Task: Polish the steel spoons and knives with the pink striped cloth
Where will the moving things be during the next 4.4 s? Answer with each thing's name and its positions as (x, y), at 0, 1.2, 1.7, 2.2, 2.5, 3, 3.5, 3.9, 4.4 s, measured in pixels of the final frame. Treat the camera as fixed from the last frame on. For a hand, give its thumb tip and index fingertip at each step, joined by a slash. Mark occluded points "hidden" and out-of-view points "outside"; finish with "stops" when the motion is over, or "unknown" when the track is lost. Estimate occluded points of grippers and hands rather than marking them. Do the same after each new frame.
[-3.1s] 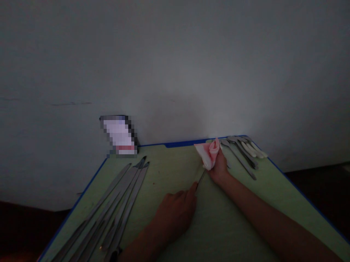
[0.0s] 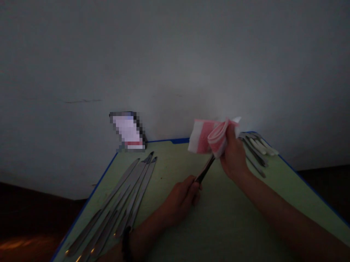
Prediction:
pink striped cloth: (211, 136) (206, 143) (202, 147) (198, 153) (196, 156) (218, 137) (193, 159) (208, 145) (232, 145)
steel table knife: (212, 160) (210, 165) (207, 166) (208, 166) (202, 171) (216, 163) (199, 173) (211, 165) (217, 165)
left hand: (199, 184)/(200, 194) (202, 191)/(200, 201) (202, 191)/(199, 201) (203, 192)/(197, 205) (202, 190)/(196, 202) (202, 199)/(194, 210) (199, 191)/(192, 202) (203, 196)/(197, 207) (204, 194)/(204, 199)
right hand: (231, 128)/(217, 140) (223, 134)/(210, 144) (217, 137)/(208, 150) unknown

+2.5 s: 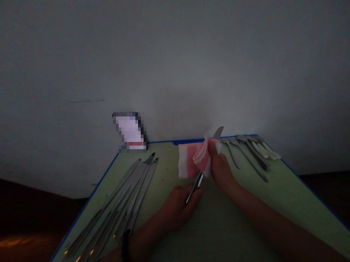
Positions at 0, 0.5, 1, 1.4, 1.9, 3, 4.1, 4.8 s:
pink striped cloth: (196, 158) (218, 139) (193, 161) (208, 147) (232, 148) (226, 148) (206, 144) (213, 141)
steel table knife: (202, 173) (216, 166) (199, 176) (211, 168) (218, 168) (213, 169) (205, 157) (204, 159)
left hand: (202, 193)/(196, 205) (202, 202)/(193, 213) (199, 193)/(192, 205) (202, 199)/(196, 210) (203, 197)/(204, 202) (201, 192)/(197, 207) (197, 185)/(202, 184) (197, 184)/(202, 185)
right hand: (211, 144)/(206, 163) (238, 127)/(226, 129) (207, 148)/(202, 167) (224, 136)/(214, 147) (240, 131)/(236, 141) (235, 135)/(228, 149) (221, 132)/(213, 139) (223, 132)/(219, 136)

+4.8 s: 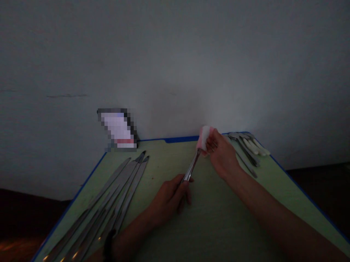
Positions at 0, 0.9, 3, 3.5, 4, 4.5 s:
pink striped cloth: (205, 139) (212, 131) (224, 140) (209, 138) (212, 119) (193, 138)
steel table knife: (196, 157) (206, 157) (208, 161) (203, 166) (206, 157) (203, 135)
left hand: (188, 182)/(194, 183) (191, 188)/(196, 189) (192, 192)/(192, 199) (193, 193)/(192, 207) (190, 196)/(185, 212) (177, 172)/(178, 183)
right hand: (215, 130)/(211, 134) (222, 129)/(219, 126) (234, 126)/(225, 133) (221, 126)/(212, 139) (231, 105)/(222, 129) (200, 123)/(194, 141)

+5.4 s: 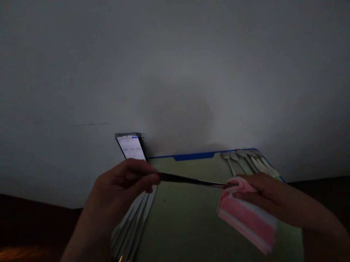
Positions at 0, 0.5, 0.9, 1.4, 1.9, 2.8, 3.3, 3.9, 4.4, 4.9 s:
pink striped cloth: (246, 215) (229, 238) (261, 235) (222, 227) (232, 197) (224, 233) (213, 223) (225, 221) (218, 229) (208, 197)
steel table knife: (200, 182) (212, 204) (213, 200) (201, 201) (190, 172) (199, 209) (200, 199) (203, 196) (194, 200) (187, 168)
left hand: (157, 178)/(153, 172) (197, 215)/(214, 213) (165, 206)/(173, 202) (195, 204)/(195, 201) (146, 164)/(140, 161) (197, 207)/(183, 230) (197, 198)/(184, 215) (184, 188)/(173, 214) (179, 191)/(171, 210) (162, 157)/(165, 157)
right hand: (237, 198)/(225, 195) (218, 224)/(223, 228) (247, 223)/(242, 219) (212, 211)/(215, 212) (226, 186)/(219, 182) (209, 219)/(216, 212) (205, 214)/(211, 208) (210, 209)/(216, 206) (203, 212)/(207, 213) (207, 188)/(204, 182)

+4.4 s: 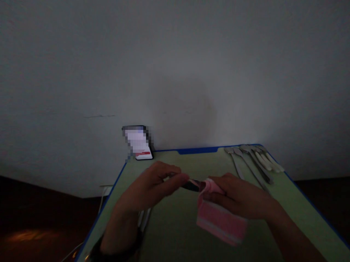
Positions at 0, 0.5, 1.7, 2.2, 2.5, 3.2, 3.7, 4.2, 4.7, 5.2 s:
pink striped cloth: (220, 214) (211, 184) (219, 216) (220, 218) (212, 226) (219, 237) (214, 214) (240, 228) (206, 224) (207, 217)
steel table knife: (197, 186) (190, 157) (204, 183) (173, 176) (186, 188) (162, 192) (173, 180) (170, 189) (176, 183) (139, 177)
left hand: (183, 177)/(175, 194) (166, 145)/(169, 146) (171, 148)/(182, 171) (125, 145)/(134, 165) (147, 148)/(158, 178) (108, 150)/(112, 179) (134, 153)/(140, 172) (100, 148)/(125, 181) (144, 146)/(143, 173) (97, 145)/(91, 168)
right hand: (206, 197)/(210, 200) (210, 176)/(207, 172) (202, 187)/(210, 200) (204, 196)/(213, 207) (197, 207)/(212, 217) (199, 213)/(213, 219) (199, 201)/(207, 200) (206, 197)/(217, 215) (192, 198)/(200, 213) (195, 205)/(199, 207)

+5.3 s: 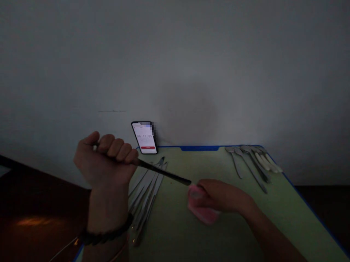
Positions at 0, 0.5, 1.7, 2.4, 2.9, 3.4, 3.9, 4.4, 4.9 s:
pink striped cloth: (201, 206) (201, 194) (201, 194) (201, 194) (194, 193) (193, 192) (194, 192) (193, 187) (206, 171)
steel table knife: (143, 164) (208, 156) (229, 172) stops
steel table knife: (134, 198) (134, 198) (134, 198) (134, 198) (134, 198) (131, 196) (129, 192) (144, 179) (172, 173)
left hand: (108, 133)/(105, 154) (195, 143)/(200, 142) (201, 182)/(199, 176) (195, 174)/(195, 175) (155, 190)/(152, 183) (145, 186)/(143, 178) (140, 182)/(134, 187) (159, 167)/(160, 170) (180, 165)/(180, 164)
right hand: (196, 203)/(197, 189) (216, 169)/(220, 176) (227, 165)/(229, 162) (211, 172)/(211, 171) (195, 198)/(195, 181) (193, 196)/(194, 181) (193, 196)/(195, 181) (206, 192)/(200, 182) (212, 176)/(211, 177)

